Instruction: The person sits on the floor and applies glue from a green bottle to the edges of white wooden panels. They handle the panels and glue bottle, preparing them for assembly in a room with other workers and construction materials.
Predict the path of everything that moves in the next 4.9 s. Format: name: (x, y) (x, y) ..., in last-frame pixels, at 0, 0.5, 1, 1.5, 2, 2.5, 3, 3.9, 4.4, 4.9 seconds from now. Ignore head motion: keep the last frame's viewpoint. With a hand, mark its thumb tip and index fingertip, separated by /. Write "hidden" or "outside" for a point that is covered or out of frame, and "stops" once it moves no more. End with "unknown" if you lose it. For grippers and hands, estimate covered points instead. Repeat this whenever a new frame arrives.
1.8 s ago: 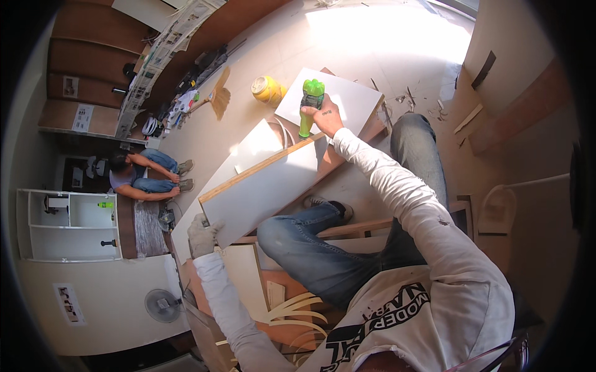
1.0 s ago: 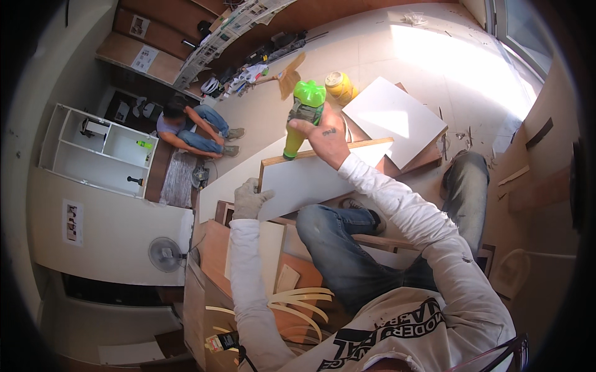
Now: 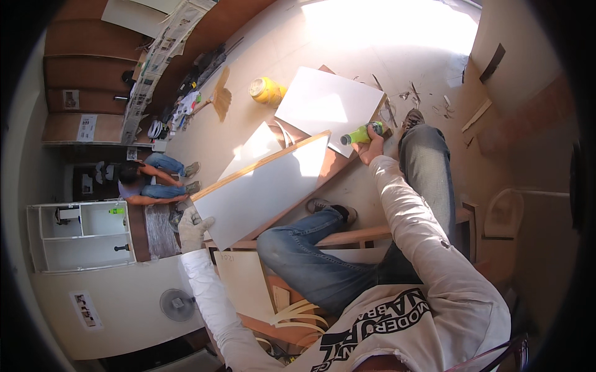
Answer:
green plastic glue bottle: (364, 134) (355, 144) (364, 136) (368, 129) (367, 129) (369, 129) (363, 133) (357, 143) (368, 130) (358, 93)
long white panel with wooden edges: (263, 193) (256, 198) (255, 209) (263, 215) (264, 223) (268, 227) (272, 217) (273, 209) (217, 200) (254, 139)
left hand: (212, 220)/(203, 207) (201, 225)/(188, 195) (205, 223)/(200, 189) (215, 246)/(209, 210) (222, 260)/(212, 227) (233, 270)/(219, 241) (242, 244)/(234, 222) (261, 211)/(252, 201) (193, 233)/(184, 226) (234, 146)/(221, 144)
right hand: (371, 126)/(363, 126) (362, 133)/(352, 136) (370, 127)/(359, 129) (376, 122)/(365, 121) (376, 121)/(365, 120) (378, 122)/(366, 121) (373, 125)/(361, 125) (366, 133)/(355, 135) (376, 121)/(365, 121) (369, 75)/(348, 80)

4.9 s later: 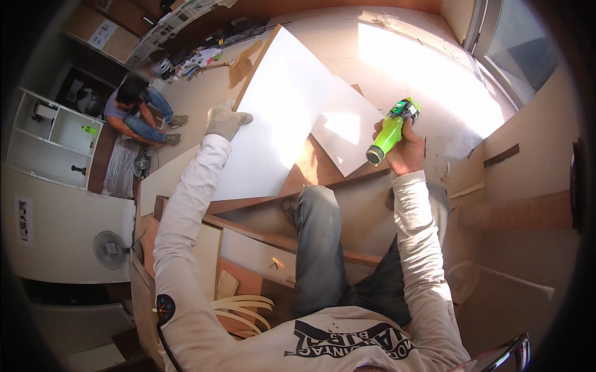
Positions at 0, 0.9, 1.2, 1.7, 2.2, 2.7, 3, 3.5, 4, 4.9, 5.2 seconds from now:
green plastic glue bottle: (394, 127) (389, 101) (241, 68) (218, 71) (266, 38) (296, 72) (304, 72) (286, 70) (274, 73) (243, 82) (238, 90)
long white panel with wooden edges: (272, 121) (270, 140) (281, 131) (290, 130) (282, 138) (274, 154) (275, 148) (274, 146) (270, 154) stops
left hand: (250, 118)/(236, 110) (257, 156)/(248, 157) (273, 150)/(262, 150) (278, 150)/(271, 145) (266, 160)/(257, 156) (259, 168)/(246, 165) (262, 165)/(249, 163) (262, 163)/(247, 159) (259, 167)/(245, 167) (256, 169)/(243, 166) (254, 169)/(242, 168)
right hand: (411, 118)/(390, 113) (395, 104)/(391, 86) (240, 92)/(230, 57) (230, 90)/(211, 63) (257, 65)/(265, 34) (286, 73)/(295, 66) (297, 69)/(305, 65) (276, 73)/(287, 64) (261, 87)/(273, 73) (232, 103)/(241, 83) (225, 111)/(234, 87)

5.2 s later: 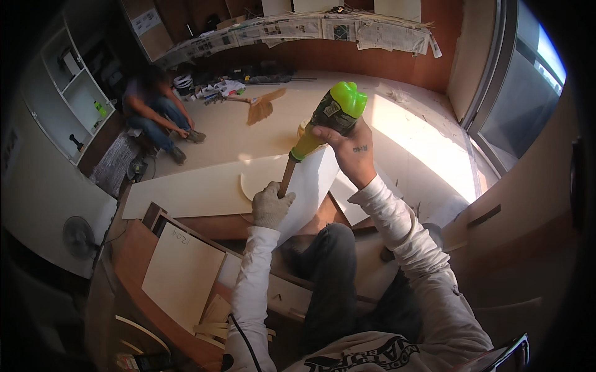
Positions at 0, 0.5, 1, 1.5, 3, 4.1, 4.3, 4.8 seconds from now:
green plastic glue bottle: (332, 117) (346, 112) (345, 115) (342, 121) (365, 114) (343, 124) (357, 112) (376, 107)
left hand: (292, 194)/(279, 191) (288, 199)/(276, 197) (295, 194)/(282, 192) (293, 195)/(280, 191) (293, 196)/(280, 195) (286, 199)/(272, 202) (290, 199)/(274, 200) (295, 196)/(281, 196)
right hand: (316, 128)/(327, 113) (337, 119)/(350, 110) (331, 123)/(342, 112) (330, 130)/(340, 118) (354, 116)/(363, 111) (329, 132)/(338, 119) (346, 117)/(355, 110) (375, 101)/(375, 101)

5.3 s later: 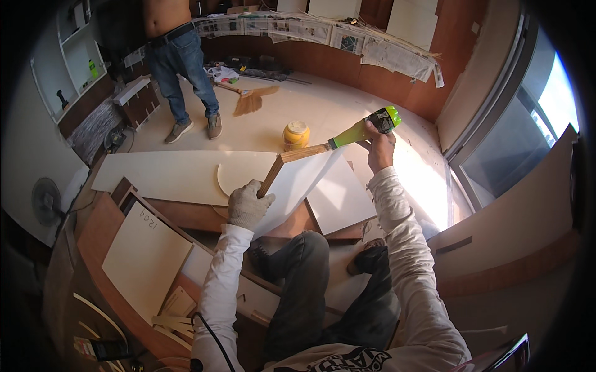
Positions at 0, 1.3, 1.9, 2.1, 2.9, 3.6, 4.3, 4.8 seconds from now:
green plastic glue bottle: (369, 127) (346, 123) (351, 124) (365, 128) (373, 134) (376, 134) (370, 131) (358, 129)
long white panel with wooden edges: (292, 186) (290, 187) (290, 190) (286, 190) (291, 191) (289, 189) (285, 187) (279, 187)
left hand: (272, 197)/(258, 193) (272, 197)/(259, 195) (271, 200)/(257, 197) (265, 204)/(251, 202) (270, 203)/(254, 199) (264, 204)/(248, 202) (256, 201)/(241, 202) (250, 203)/(235, 202)
right hand: (367, 123)/(368, 122) (336, 125)/(348, 118) (340, 127)/(351, 119) (355, 129)/(366, 126) (365, 132)/(375, 132) (369, 133)/(378, 130) (361, 130)/(371, 128) (350, 128)/(362, 124)

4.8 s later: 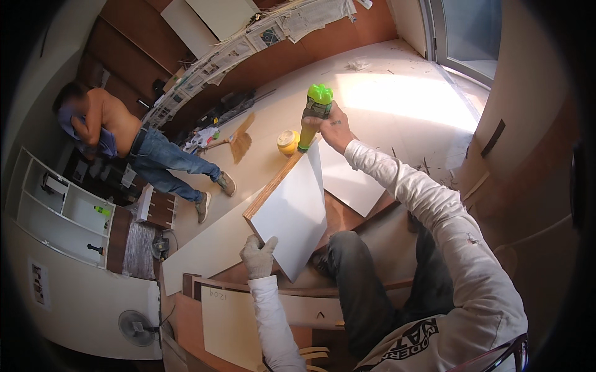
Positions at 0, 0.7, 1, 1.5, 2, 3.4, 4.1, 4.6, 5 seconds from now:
green plastic glue bottle: (315, 113) (323, 108) (332, 102) (322, 109) (321, 106) (320, 109) (337, 100) (344, 97) (298, 138)
left hand: (275, 238)/(263, 245) (276, 235)/(264, 242) (275, 237)/(263, 243) (274, 237)/(263, 241) (274, 238)/(264, 241) (276, 236)/(265, 242) (278, 236)/(267, 242) (284, 230)/(272, 236) (287, 226)/(275, 231)
right hand: (306, 119)/(315, 105) (314, 113)/(324, 102) (323, 106)/(334, 97) (313, 116)/(323, 103) (314, 112)/(324, 100) (310, 115)/(320, 102) (329, 103)/(338, 96) (335, 99)/(345, 94) (286, 148)/(293, 129)

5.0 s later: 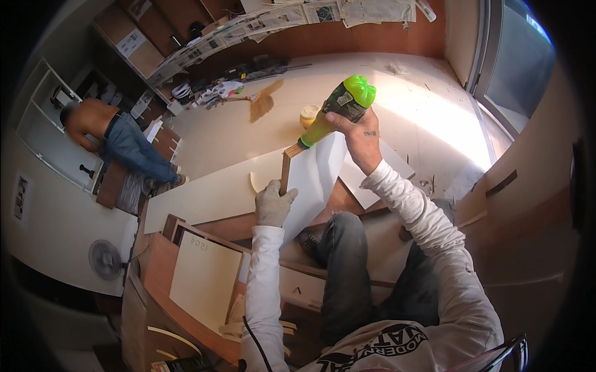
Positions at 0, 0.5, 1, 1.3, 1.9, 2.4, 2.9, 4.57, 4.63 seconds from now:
green plastic glue bottle: (341, 110) (382, 111) (413, 145) (422, 145) (422, 150) (419, 147) (401, 143) (425, 139) (425, 138)
long white panel with wooden edges: (310, 183) (315, 172) (308, 166) (308, 168) (309, 162) (239, 170) (169, 235) (201, 278) (202, 277)
left hand: (296, 192)/(282, 194) (298, 184)/(285, 181) (302, 168)/(294, 164) (301, 167)/(291, 164) (303, 165)/(293, 161) (209, 154)/(205, 153) (130, 252)/(127, 254) (195, 316)/(196, 312) (198, 316)/(199, 312)
right hand: (327, 115)/(337, 100) (387, 104)/(380, 104) (423, 140)/(415, 139) (430, 141)/(423, 140) (431, 147)/(424, 146) (430, 142)/(422, 141) (411, 137)/(403, 138) (428, 136)/(418, 133) (427, 136)/(418, 133)

